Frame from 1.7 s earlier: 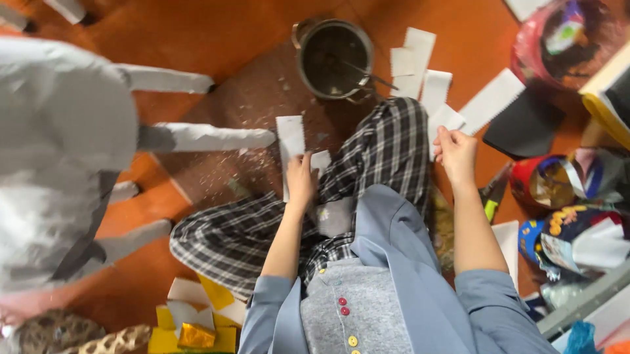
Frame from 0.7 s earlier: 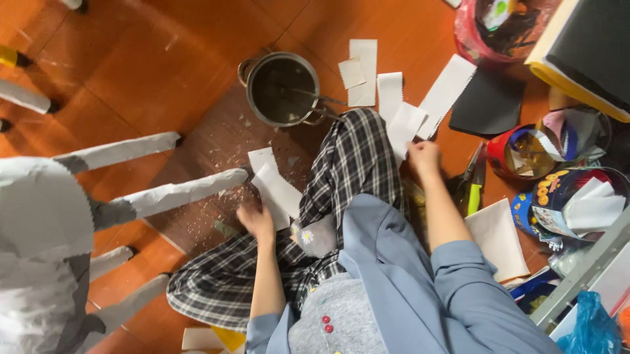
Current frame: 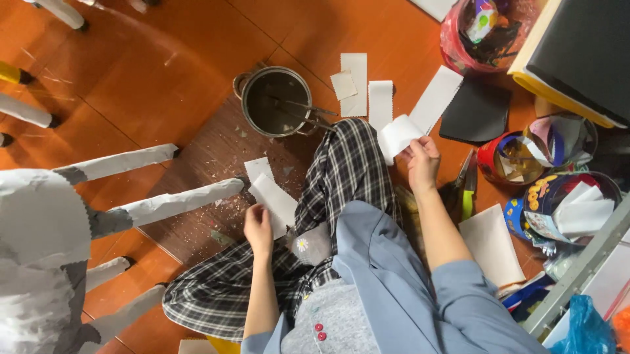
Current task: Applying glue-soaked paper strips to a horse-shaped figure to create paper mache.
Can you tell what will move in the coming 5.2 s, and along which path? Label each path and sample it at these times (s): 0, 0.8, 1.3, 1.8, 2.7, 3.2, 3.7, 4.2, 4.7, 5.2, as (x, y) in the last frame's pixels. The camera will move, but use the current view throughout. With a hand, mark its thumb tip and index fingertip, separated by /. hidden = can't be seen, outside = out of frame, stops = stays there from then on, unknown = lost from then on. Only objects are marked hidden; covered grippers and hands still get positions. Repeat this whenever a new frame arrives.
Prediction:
white paper piece with serrated edge: (400, 137) (346, 182) (349, 185) (351, 199) (265, 230) (258, 220) (253, 217) (189, 232) (171, 241) (171, 242)
small white paper offcut: hidden hidden hidden (366, 160) (486, 75) stops
black scissors: (455, 189) (451, 190) (407, 223) (395, 217) (441, 172) (404, 193) stops
dark glue stick: (308, 120) (308, 120) (308, 120) (308, 120) (308, 120) (274, 91) (268, 133) (236, 164) (202, 252) (188, 237)
left hand: (267, 210)/(261, 204) (333, 190)/(333, 179) (337, 184)/(339, 184) (347, 189)/(348, 189) (253, 216)/(262, 204) (252, 214)/(246, 199) (245, 211)/(249, 200) (194, 232)/(184, 209) (184, 242)/(163, 216) (177, 239)/(162, 215)
right hand: (414, 140)/(414, 139) (432, 200)/(455, 183) (407, 243)/(400, 211) (392, 240)/(387, 209) (430, 159)/(431, 157) (290, 94)/(289, 89) (286, 137)/(278, 122) (265, 157)/(256, 161) (247, 230)/(237, 225) (241, 218)/(229, 210)

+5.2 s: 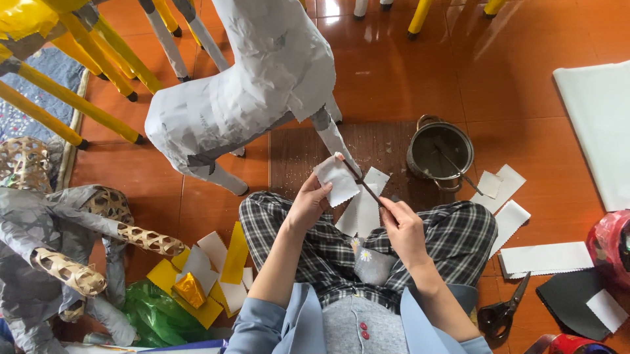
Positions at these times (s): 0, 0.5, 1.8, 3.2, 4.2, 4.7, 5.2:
white paper piece with serrated edge: (337, 181) (328, 169) (332, 180) (292, 129) (306, 123) hidden hidden
dark glue stick: (366, 188) (361, 203) (450, 163) (464, 181) stops
left hand: (331, 183)/(334, 163) (321, 177)/(324, 160) (302, 170)/(329, 162) (285, 121)/(225, 72) (299, 111)/(241, 61) (303, 114)/(250, 66) (302, 113)/(250, 66)
right hand: (379, 211)/(379, 199) (380, 222)/(379, 212) (458, 184)/(460, 178) (300, 120)/(306, 117) (303, 141)/(305, 133) (312, 128)/(314, 115) (312, 126)/(313, 115)

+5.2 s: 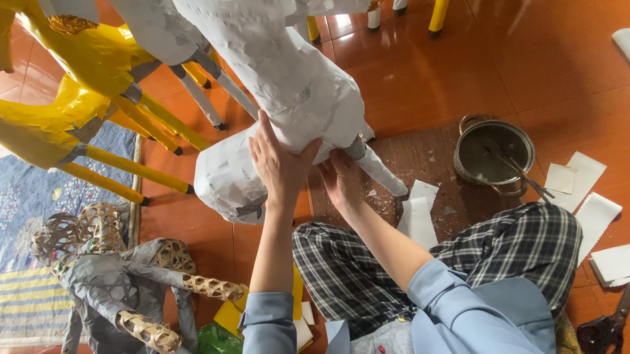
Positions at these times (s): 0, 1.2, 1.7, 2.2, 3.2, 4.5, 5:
left hand: (319, 143)/(259, 110) (318, 144)/(255, 112) (316, 149)/(250, 117) (312, 151)/(246, 113) (308, 154)/(261, 114) (294, 143)/(236, 107) (403, 193)/(383, 167)
right hand: (333, 152)/(332, 139) (336, 140)/(330, 147) (320, 153)/(347, 110) (331, 130)/(352, 89) (322, 169)/(338, 132) (415, 209)/(404, 206) (443, 218)/(440, 215)

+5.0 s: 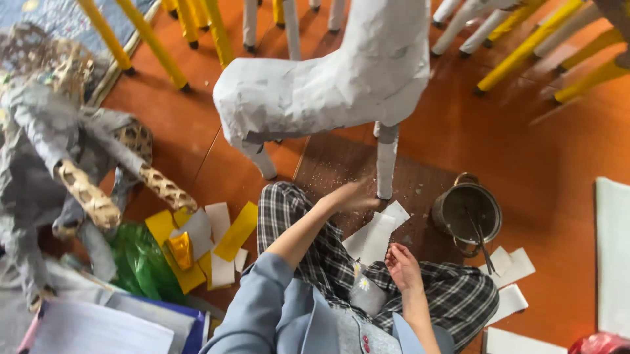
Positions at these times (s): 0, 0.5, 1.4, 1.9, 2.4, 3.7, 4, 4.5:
white paper mache horse with woven head and gold muzzle: (349, 84) (352, 83) (431, 90) (433, 95) (440, 101) (435, 103) stops
long white paper strip: (394, 214) (394, 214) (394, 214) (394, 214) (394, 214) (394, 214) (394, 214) (424, 207)
left hand: (378, 205)/(374, 176) (397, 173)/(385, 148) (363, 164)/(362, 138) (354, 175)/(355, 148) (355, 176)/(362, 152) (344, 207)/(338, 193) (362, 240)/(360, 231) (366, 241)/(360, 234)
right hand: (394, 246)/(392, 243) (384, 246)/(381, 241) (407, 172)/(421, 166) (410, 183)/(425, 169) (420, 188)/(435, 172) (378, 247)/(381, 253) (387, 255)/(388, 242) (389, 243)/(395, 243)

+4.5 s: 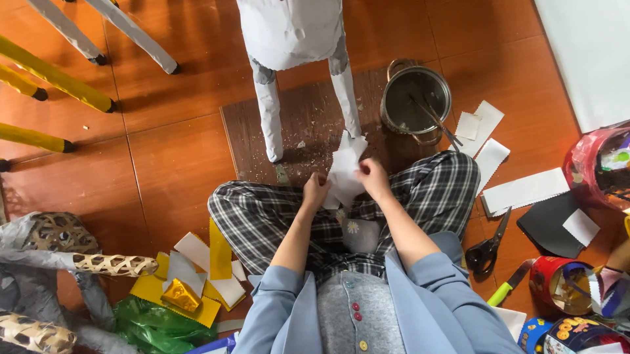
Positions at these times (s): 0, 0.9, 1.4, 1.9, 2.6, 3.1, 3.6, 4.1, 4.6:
dark glue stick: (438, 123) (438, 123) (438, 123) (438, 123) (446, 121) (401, 140) (383, 210) (316, 137) (338, 204)
long white paper strip: (345, 175) (353, 165) (326, 166) (321, 162) (315, 148) (312, 142) (311, 147) (312, 152) (310, 146)
long white paper strip: (340, 172) (316, 172) (337, 172) (328, 153) stops
left hand: (333, 180)/(325, 176) (306, 162)/(308, 162) (316, 173)/(317, 173) (319, 175)/(313, 166) (311, 164)/(308, 162) (318, 164)/(318, 162) (317, 172)/(318, 167) (318, 179)/(322, 173) (313, 170)/(319, 169)
right hand: (354, 172)/(359, 167) (359, 165)/(360, 159) (341, 154)/(329, 155) (386, 152)/(388, 140) (463, 133)/(461, 122) (400, 161)/(403, 150) (380, 191)/(370, 190) (335, 156)/(332, 159) (362, 221)/(355, 211)

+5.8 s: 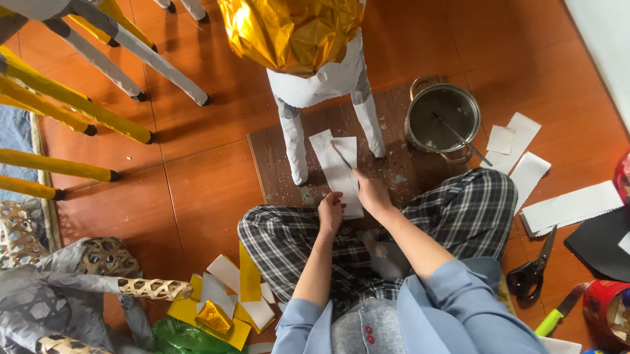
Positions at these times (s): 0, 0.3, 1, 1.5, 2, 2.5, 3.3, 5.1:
dark glue stick: (345, 160) (329, 162) (468, 187) (474, 193) (479, 198) stops
long white paper strip: (333, 169) (333, 169) (355, 190) (361, 214) hidden outside outside hidden
left hand: (337, 201)/(343, 192) (339, 202)/(344, 194) (345, 184)/(344, 180) (349, 223)/(343, 207) outside outside outside (284, 131)/(263, 93)
right hand: (361, 182)/(352, 167) (345, 179)/(342, 169) (430, 178)/(425, 165) (390, 200)/(385, 197) unknown

